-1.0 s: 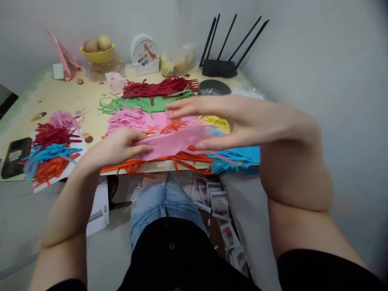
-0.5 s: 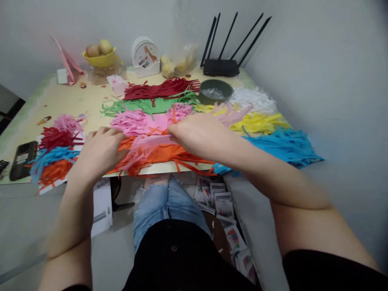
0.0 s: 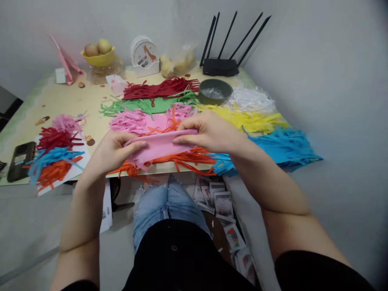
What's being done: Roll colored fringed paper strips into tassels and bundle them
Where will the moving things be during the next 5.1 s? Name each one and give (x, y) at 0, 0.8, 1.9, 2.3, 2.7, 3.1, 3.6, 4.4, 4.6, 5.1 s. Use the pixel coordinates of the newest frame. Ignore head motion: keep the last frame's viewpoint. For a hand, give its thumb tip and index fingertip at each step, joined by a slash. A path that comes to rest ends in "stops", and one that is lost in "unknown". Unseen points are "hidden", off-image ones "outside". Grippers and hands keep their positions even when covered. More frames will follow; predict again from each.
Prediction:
pink fringed paper strip: (161, 145) (160, 148) (156, 151) (155, 153) (157, 153) (156, 151) (155, 156) (161, 156) (160, 144) (157, 122)
left hand: (147, 145)/(134, 157) (136, 156)/(143, 159) (139, 152)/(144, 149) (134, 153)/(133, 161) (145, 157)/(141, 156) (141, 156)/(142, 151) (139, 164)/(143, 167) (148, 155)/(158, 151) (150, 141)/(154, 138) (170, 124)/(166, 120)
right hand: (172, 141)/(186, 144) (181, 140)/(180, 148) (173, 146)/(168, 144) (176, 152)/(168, 155) (174, 149)/(169, 150) (171, 149)/(165, 149) (177, 156)/(167, 162) (155, 157)/(157, 160) (155, 142)/(152, 145) (168, 110)/(160, 110)

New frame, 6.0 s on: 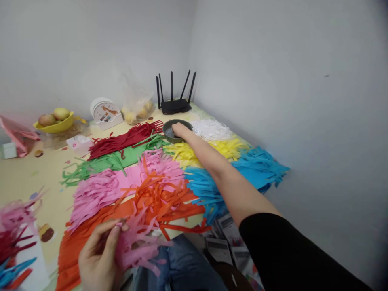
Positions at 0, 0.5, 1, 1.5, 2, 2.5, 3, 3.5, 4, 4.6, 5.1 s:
pink fringed paper strip: (133, 244) (137, 230) (133, 272) (133, 282) (137, 290) outside (131, 290) (96, 264) (4, 236) hidden hidden
left hand: (116, 225)/(114, 225) (124, 211)/(122, 210) (123, 239)/(122, 238) (127, 247)/(127, 245) (128, 251)/(127, 252) (128, 264)/(123, 251) (125, 270)/(120, 267) (73, 238)/(73, 232) (30, 220)/(26, 221) (163, 164)/(163, 162) (207, 158)/(204, 156)
right hand: (170, 134)/(173, 130) (144, 165)/(144, 162) (124, 250)/(128, 235) (129, 249)/(125, 247) (124, 260)/(126, 248) (125, 269)/(128, 261) (115, 268)/(126, 256) (125, 246)/(123, 229) (184, 220)/(181, 214) (233, 157)/(228, 157) (256, 140)/(248, 137)

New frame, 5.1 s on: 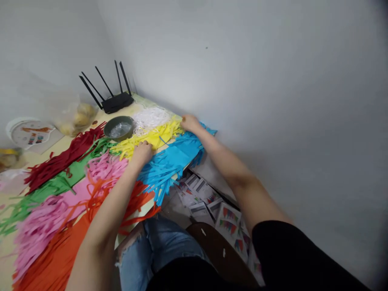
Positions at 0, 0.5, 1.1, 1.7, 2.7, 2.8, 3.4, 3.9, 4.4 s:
left hand: (151, 151)/(150, 149) (156, 149)/(153, 147) (153, 144)/(153, 145) (156, 143)/(152, 144) stops
right hand: (183, 122)/(179, 120) (152, 118)/(146, 116) (170, 139)/(168, 140) stops

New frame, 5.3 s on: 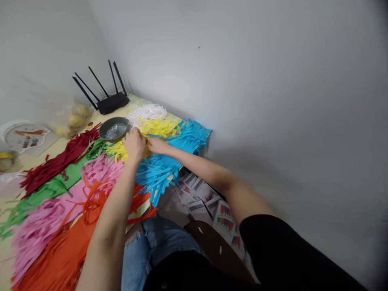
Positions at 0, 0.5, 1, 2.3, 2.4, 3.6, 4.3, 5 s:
yellow fringed paper strip: (149, 133) (131, 136) outside (27, 261) (20, 271) outside outside outside
left hand: (139, 136)/(139, 134) (105, 142)/(106, 139) outside outside/(2, 288) outside outside outside outside

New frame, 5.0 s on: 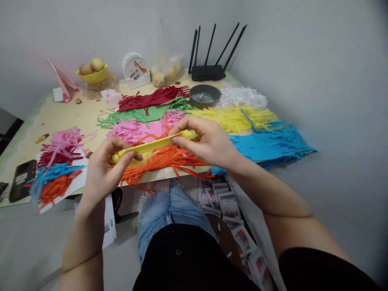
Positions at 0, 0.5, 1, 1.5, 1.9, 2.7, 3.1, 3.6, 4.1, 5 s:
yellow fringed paper strip: (155, 146) (149, 145) (153, 144) (153, 146) (153, 148) (170, 149) (164, 149) (166, 120) (157, 159) (157, 145)
left hand: (135, 154)/(128, 153) (128, 151)/(127, 156) (137, 153)/(133, 148) (136, 152)/(137, 145) (134, 156)/(137, 160) (147, 148)/(155, 147) (148, 145)/(157, 141) (154, 119)/(155, 120) (143, 144)/(142, 148) (151, 134)/(150, 136)
right hand: (171, 141)/(172, 140) (176, 142)/(167, 145) (173, 141)/(165, 138) (172, 142)/(165, 140) (172, 147)/(169, 149) (167, 144)/(157, 136) (155, 149)/(155, 149) (157, 119)/(155, 120) (208, 89)/(210, 90) (157, 132)/(153, 131)

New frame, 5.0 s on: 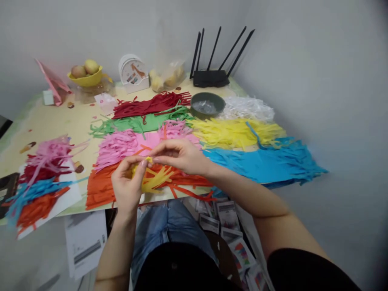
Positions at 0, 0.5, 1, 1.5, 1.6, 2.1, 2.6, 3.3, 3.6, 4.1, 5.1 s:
yellow fringed paper strip: (153, 175) (142, 193) (144, 198) (146, 206) (143, 209) (130, 206) hidden hidden hidden hidden hidden
left hand: (146, 160)/(145, 161) (139, 180)/(138, 179) (140, 183)/(139, 182) (139, 189)/(136, 184) (140, 192)/(142, 187) (119, 189)/(123, 189) unknown
right hand: (153, 162)/(149, 158) (139, 185)/(139, 177) (140, 187)/(139, 180) (138, 191)/(137, 185) (138, 193)/(139, 190) (132, 180)/(133, 171) (190, 166)/(187, 158) (270, 142)/(260, 140) (257, 133)/(251, 133) (258, 131)/(252, 131) (259, 135)/(253, 136)

